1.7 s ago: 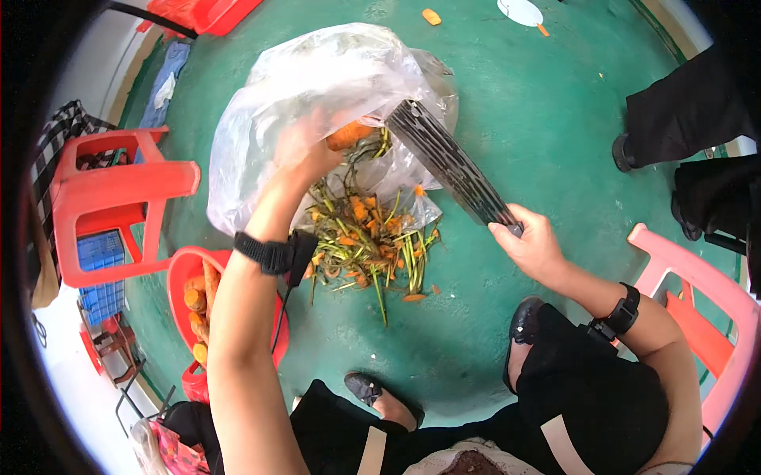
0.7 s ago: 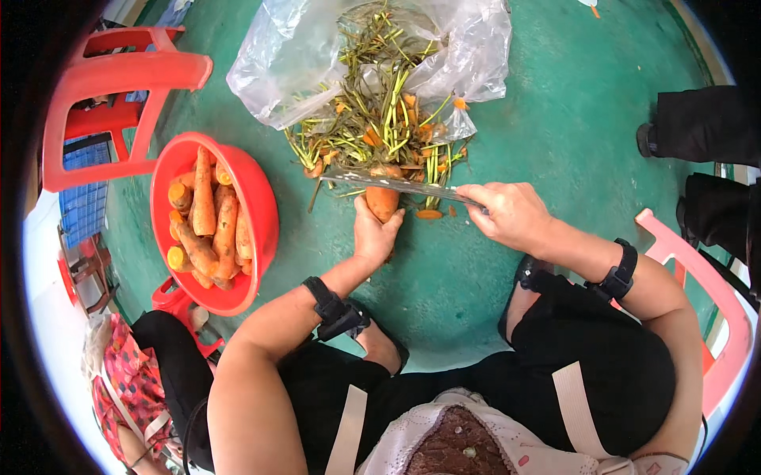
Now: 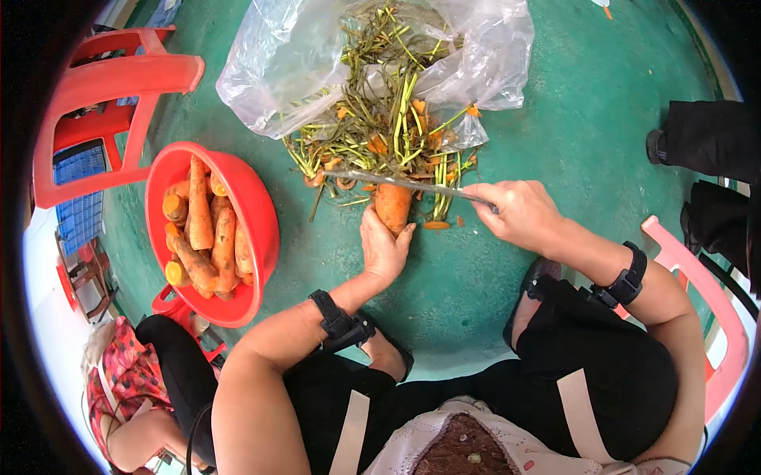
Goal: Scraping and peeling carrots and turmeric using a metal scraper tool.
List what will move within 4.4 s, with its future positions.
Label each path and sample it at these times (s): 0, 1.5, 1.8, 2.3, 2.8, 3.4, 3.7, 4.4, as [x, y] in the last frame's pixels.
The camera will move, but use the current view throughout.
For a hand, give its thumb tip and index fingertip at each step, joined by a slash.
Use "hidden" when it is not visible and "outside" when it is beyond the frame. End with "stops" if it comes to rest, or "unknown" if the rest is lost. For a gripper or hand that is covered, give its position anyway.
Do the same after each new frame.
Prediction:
metal cleaver with patterned blade: [404, 183] [375, 188] [362, 176] [380, 180] [399, 179] [398, 159] [402, 139] [444, 133]
large thick carrot: [392, 210] [396, 219] [392, 208] [396, 213] [386, 203] [380, 213] [311, 211] [381, 187]
left hand: [409, 226]/[376, 205] [411, 232]/[379, 208] [411, 225]/[382, 206] [412, 228]/[384, 208] [404, 219]/[375, 204] [393, 236]/[371, 205] [347, 232]/[312, 191] [367, 204]/[362, 176]
right hand: [479, 208]/[473, 194] [456, 204]/[449, 195] [441, 192]/[433, 184] [457, 199]/[445, 189] [472, 207]/[468, 203] [461, 187]/[451, 178] [466, 183]/[467, 178] [487, 187]/[488, 186]

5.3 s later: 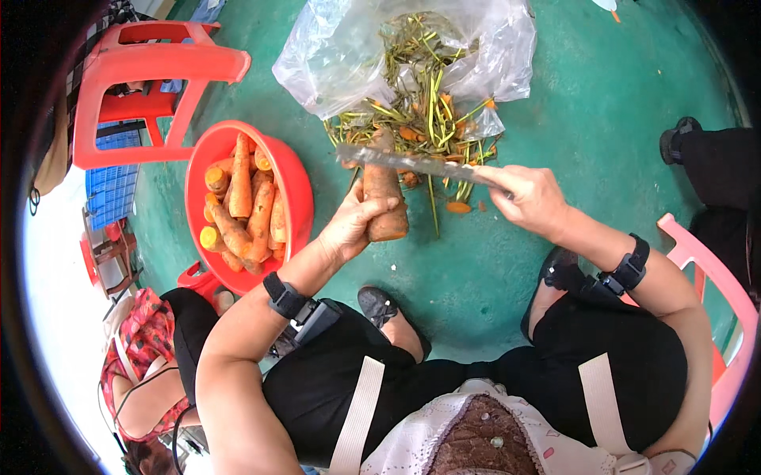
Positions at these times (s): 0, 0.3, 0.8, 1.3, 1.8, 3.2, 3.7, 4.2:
metal cleaver with patterned blade: [416, 164] [406, 198] [411, 177] [391, 196] [409, 187] [433, 157] [391, 200] [448, 121]
large thick carrot: [383, 194] [398, 165] [411, 206] [414, 223] [422, 221] [430, 221] [413, 229] [413, 205]
left hand: [395, 201]/[391, 176] [418, 211]/[421, 196] [425, 214]/[419, 194] [424, 208]/[425, 188] [435, 220]/[433, 196] [444, 232]/[435, 199] [405, 218]/[421, 193] [409, 241]/[423, 194]
right hand: [493, 191]/[479, 171] [490, 205]/[467, 180] [487, 197]/[478, 176] [477, 206]/[456, 179] [487, 199]/[466, 174] [506, 182]/[491, 157] [484, 203]/[459, 173] [513, 169]/[500, 146]

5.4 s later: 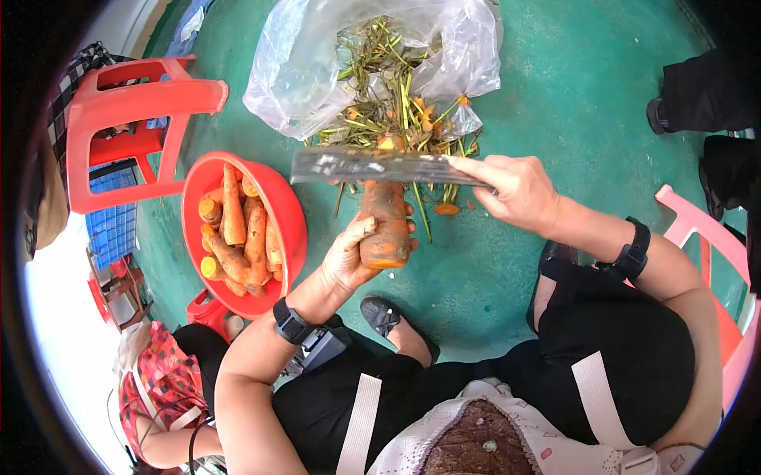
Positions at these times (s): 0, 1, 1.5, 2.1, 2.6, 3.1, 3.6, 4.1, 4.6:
metal cleaver with patterned blade: [386, 167] [422, 124] [410, 168] [408, 171] [410, 163] [390, 168] [403, 158] [447, 176] [443, 180]
large thick carrot: [385, 211] [392, 217] [393, 199] [398, 202] [399, 195] [415, 201] [352, 214] [419, 183] [400, 155]
left hand: [370, 219]/[398, 196] [402, 247]/[397, 206] [406, 222]/[380, 196] [409, 225]/[381, 197] [409, 226]/[382, 196] [417, 231]/[397, 196] [367, 216]/[350, 209] [411, 217]/[405, 163] [393, 184]/[398, 140]
right hand: [476, 188]/[454, 162] [492, 166]/[476, 150] [482, 186]/[471, 174] [480, 190]/[469, 177] [482, 183]/[469, 174] [455, 180]/[449, 175] [484, 171]/[468, 147] [489, 172]/[488, 167] [503, 172]/[504, 168]

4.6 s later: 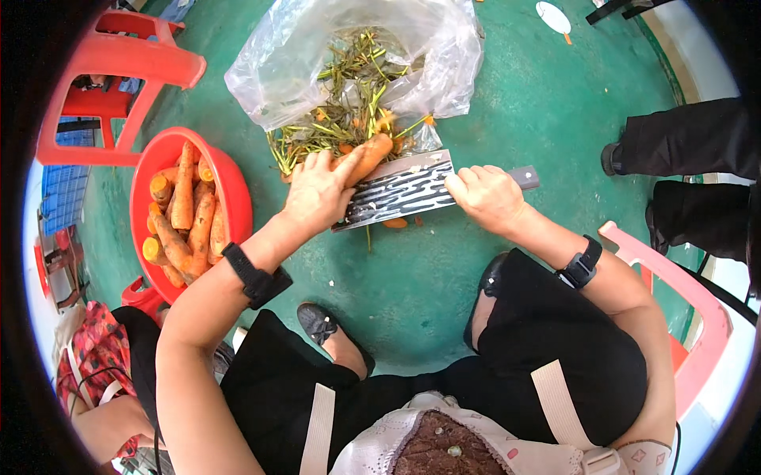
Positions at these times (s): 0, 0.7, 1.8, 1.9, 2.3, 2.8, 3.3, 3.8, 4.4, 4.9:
metal cleaver with patterned blade: [398, 191] [394, 197] [397, 178] [397, 177] [400, 176] [399, 179] [456, 74] [480, 103] [532, 102] [502, 112]
large thick carrot: [360, 162] [361, 145] [184, 208] [183, 209] [117, 223] [166, 264] hidden hidden hidden hidden
clear plastic bag: [357, 57] [357, 57] [357, 57] [357, 57] [357, 57] [357, 57] [357, 57] [373, 30] [355, 22] [353, 34]
left hand: [348, 189]/[361, 146] [339, 170]/[371, 135] [170, 207]/[190, 190] [171, 208]/[189, 192] [119, 209]/[121, 210] [150, 234]/[150, 235] [324, 105]/[340, 67] [399, 73]/[383, 46] [351, 24]/[356, 26] [343, 80]/[340, 63]
right hand: [457, 191]/[459, 186] [460, 195]/[461, 192] [456, 194]/[466, 184] [454, 192]/[464, 183] [460, 191]/[470, 182] [457, 194]/[465, 183] [472, 125]/[475, 134] [510, 162]/[513, 165] [528, 145]/[530, 150] [507, 156]/[511, 159]

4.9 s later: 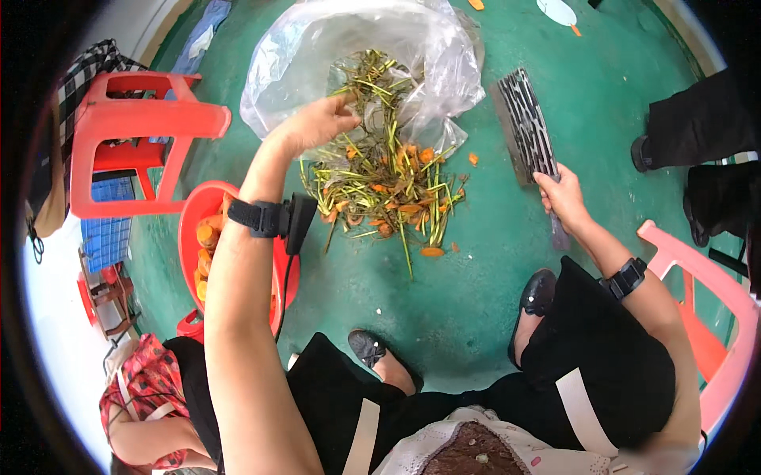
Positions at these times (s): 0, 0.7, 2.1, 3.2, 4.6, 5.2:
metal cleaver with patterned blade: [524, 128] [514, 140] [502, 146] [515, 148] [487, 156] [490, 156]
clear plastic bag: [363, 74] [365, 64] [355, 79] [356, 95] stops
left hand: [362, 123]/[357, 104] [340, 95]/[341, 76] [321, 138]/[319, 139] [374, 147]/[377, 153] [371, 177]/[367, 180] [430, 226]/[418, 203]
right hand: [535, 173]/[540, 175] [530, 188]/[536, 193] [523, 194]/[531, 198] [529, 197]/[535, 199] [513, 207]/[518, 205] [514, 206]/[519, 207]

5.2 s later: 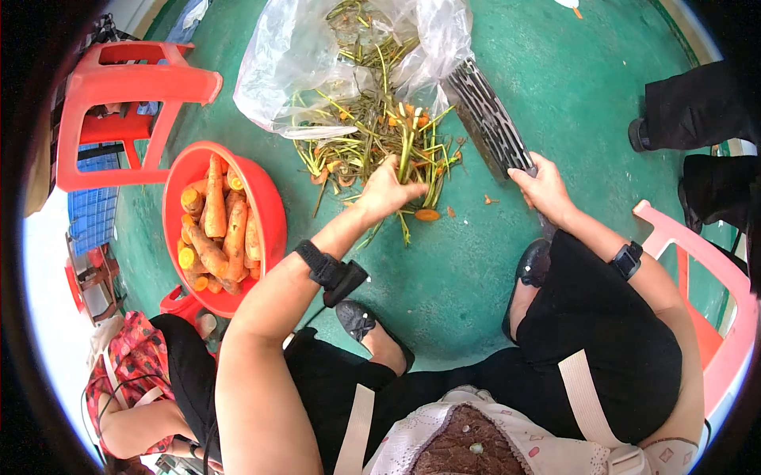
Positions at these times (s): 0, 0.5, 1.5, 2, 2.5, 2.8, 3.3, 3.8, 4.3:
metal cleaver with patterned blade: [487, 120] [493, 128] [446, 197] [448, 196] [442, 201] [446, 200] stops
clear plastic bag: [352, 57] [352, 57] [352, 57] [352, 57] [352, 33] [351, 26] [354, 28] [361, 36] [361, 36]
left hand: [425, 188]/[412, 166] [445, 222]/[434, 191] [365, 152]/[365, 161] [329, 68]/[334, 74] [307, 31]/[308, 12] [272, 39]/[276, 17] [360, 57]/[353, 43] [389, 121]/[394, 102] [374, 80]/[371, 81]
right hand: [511, 171]/[516, 172] [514, 175]/[520, 176] [497, 217]/[503, 211] [497, 221]/[496, 212] [494, 223]/[495, 216] [494, 221]/[493, 212] [494, 223]/[500, 218] stops

